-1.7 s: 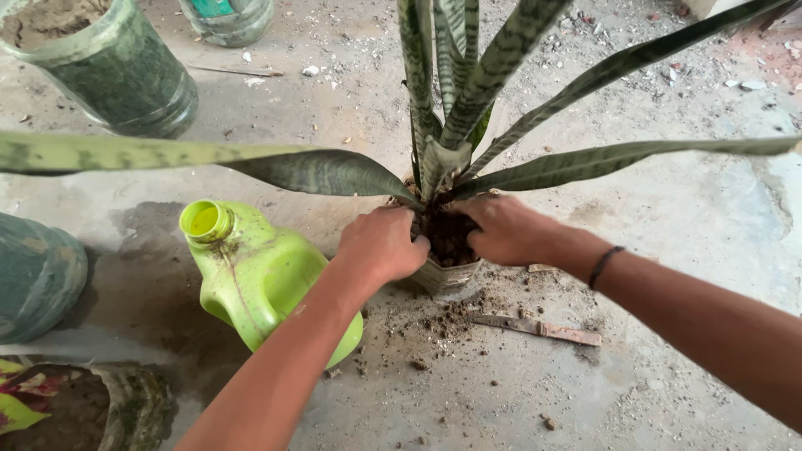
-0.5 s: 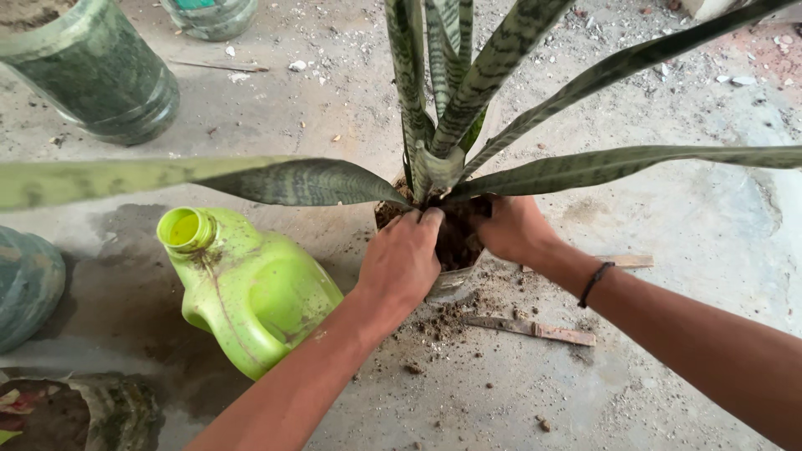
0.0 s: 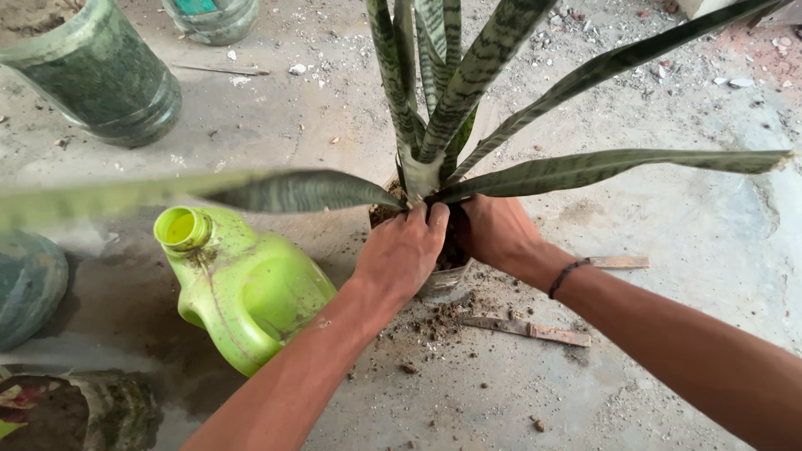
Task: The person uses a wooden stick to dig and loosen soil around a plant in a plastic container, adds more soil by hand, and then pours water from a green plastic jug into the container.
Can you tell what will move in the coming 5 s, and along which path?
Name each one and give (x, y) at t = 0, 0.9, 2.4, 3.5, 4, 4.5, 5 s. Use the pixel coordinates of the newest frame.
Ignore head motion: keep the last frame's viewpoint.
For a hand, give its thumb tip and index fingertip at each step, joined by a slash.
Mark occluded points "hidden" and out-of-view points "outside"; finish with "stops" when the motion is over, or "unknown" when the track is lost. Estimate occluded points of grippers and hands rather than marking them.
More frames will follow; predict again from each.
flat wooden stick: (608, 262) (608, 262) (608, 262) (608, 262) (608, 262) (567, 236) (482, 245)
handful of brown soil: hidden hidden (591, 239) (448, 230) hidden hidden hidden
left hand: (423, 230)/(431, 211) (404, 239)/(393, 216) (601, 209)/(621, 203) (425, 195)/(441, 197) (415, 192)/(419, 198) (428, 233)/(426, 226) (408, 251)/(398, 223)
right hand: (458, 217)/(448, 201) (435, 261)/(420, 242) (654, 288)/(638, 267) (588, 256)/(569, 245) (600, 277)/(586, 242) (606, 264)/(590, 239) (537, 227)/(509, 227)

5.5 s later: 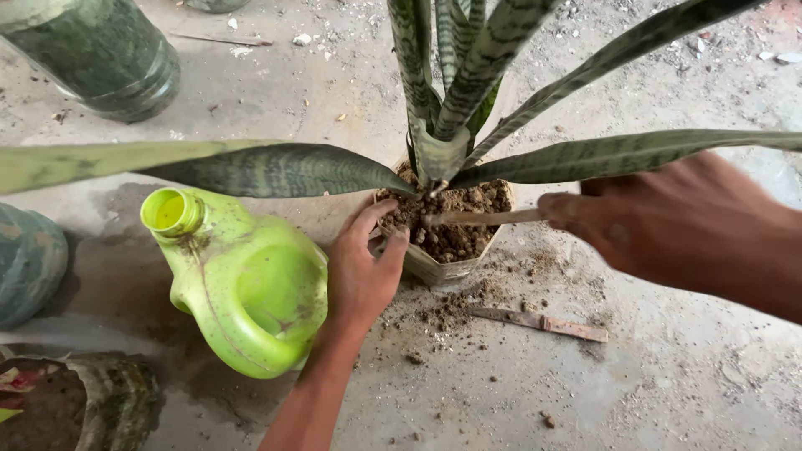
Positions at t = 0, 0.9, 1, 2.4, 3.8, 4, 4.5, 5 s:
flat wooden stick: (501, 218) (477, 243) (475, 243) (502, 207) (524, 198) (521, 206) (514, 229) (499, 232)
left hand: (401, 233)/(390, 202) (413, 243)/(380, 186) (412, 243)/(381, 185) (442, 228)/(371, 194) (452, 256)/(427, 227) (432, 253)/(413, 227) (437, 251)/(419, 228) (449, 262)/(431, 226)
right hand: (569, 223)/(559, 216) (523, 242)/(500, 236) (519, 240)/(500, 239) (549, 174)/(540, 174) (580, 175)/(593, 178) (628, 181)/(600, 149) (578, 209)/(577, 205) (543, 206)/(547, 197)

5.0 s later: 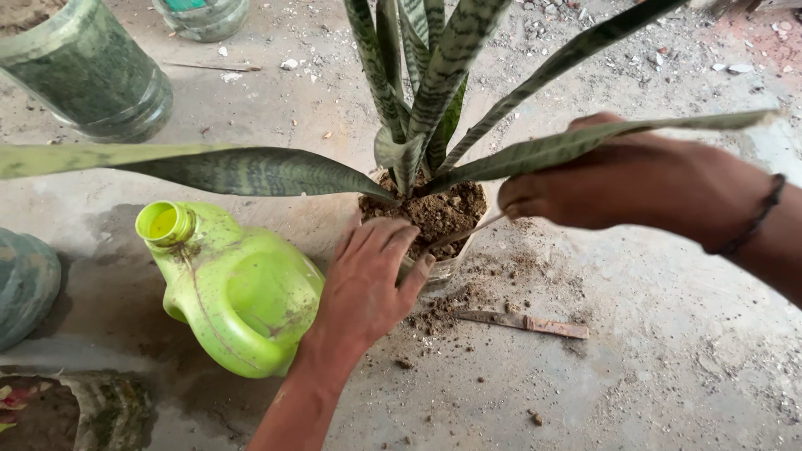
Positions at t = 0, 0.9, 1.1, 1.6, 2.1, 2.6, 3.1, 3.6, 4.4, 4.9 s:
green plastic jug: (236, 291) (236, 291) (236, 291) (236, 291) (236, 291) (236, 291) (211, 329) (285, 318) (599, 377) (653, 350)
flat wooden stick: (474, 232) (534, 143) (467, 197) (580, 134) (542, 292) (525, 331) stops
left hand: (429, 263)/(412, 230) (395, 248)/(365, 216) (396, 237)/(363, 202) (392, 227)/(372, 195) (361, 251)/(297, 206) (275, 328)/(206, 319) (254, 352)/(250, 349) (234, 340)/(185, 304) (487, 308)/(483, 278) (496, 265)/(524, 275)
right hand: (514, 207)/(519, 198) (544, 93)/(562, 136) (565, 101)/(591, 137) (697, 48)/(691, 110) (542, 199)/(527, 224) (371, 309)/(372, 304) (283, 400)/(269, 345) (325, 336)/(323, 323) (626, 373)/(624, 344) (604, 268)/(623, 282)

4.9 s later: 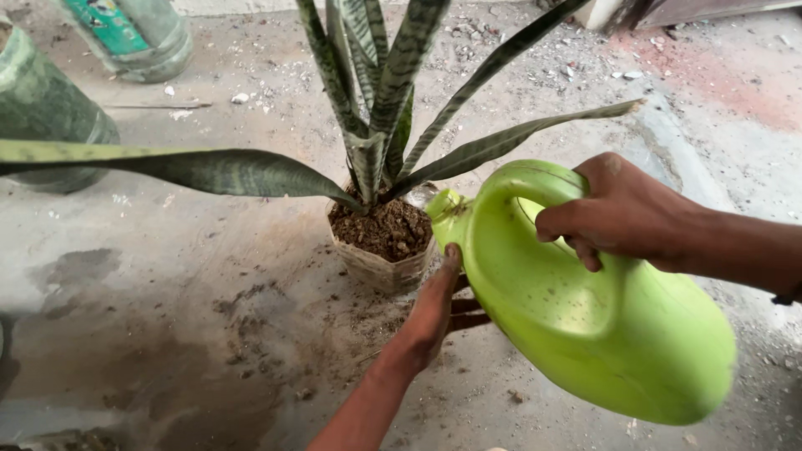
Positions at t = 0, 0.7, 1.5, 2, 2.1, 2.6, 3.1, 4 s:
green plastic jug: (583, 291) (597, 322) (561, 275) (596, 314) (596, 306) (601, 181) (602, 174) (616, 174)
left hand: (449, 246)/(479, 256) (491, 279)/(499, 280) (461, 245)/(449, 247) (505, 268)/(508, 282) (500, 267)/(502, 268) (459, 250)/(468, 245) (436, 262)/(453, 268) (365, 236)/(315, 226)
right hand: (538, 232)/(556, 242) (611, 292)/(623, 291) (554, 235)/(568, 231) (613, 288)/(630, 291) (619, 278)/(633, 278) (637, 138)/(636, 133) (660, 151)/(662, 146) (430, 184)/(428, 180)

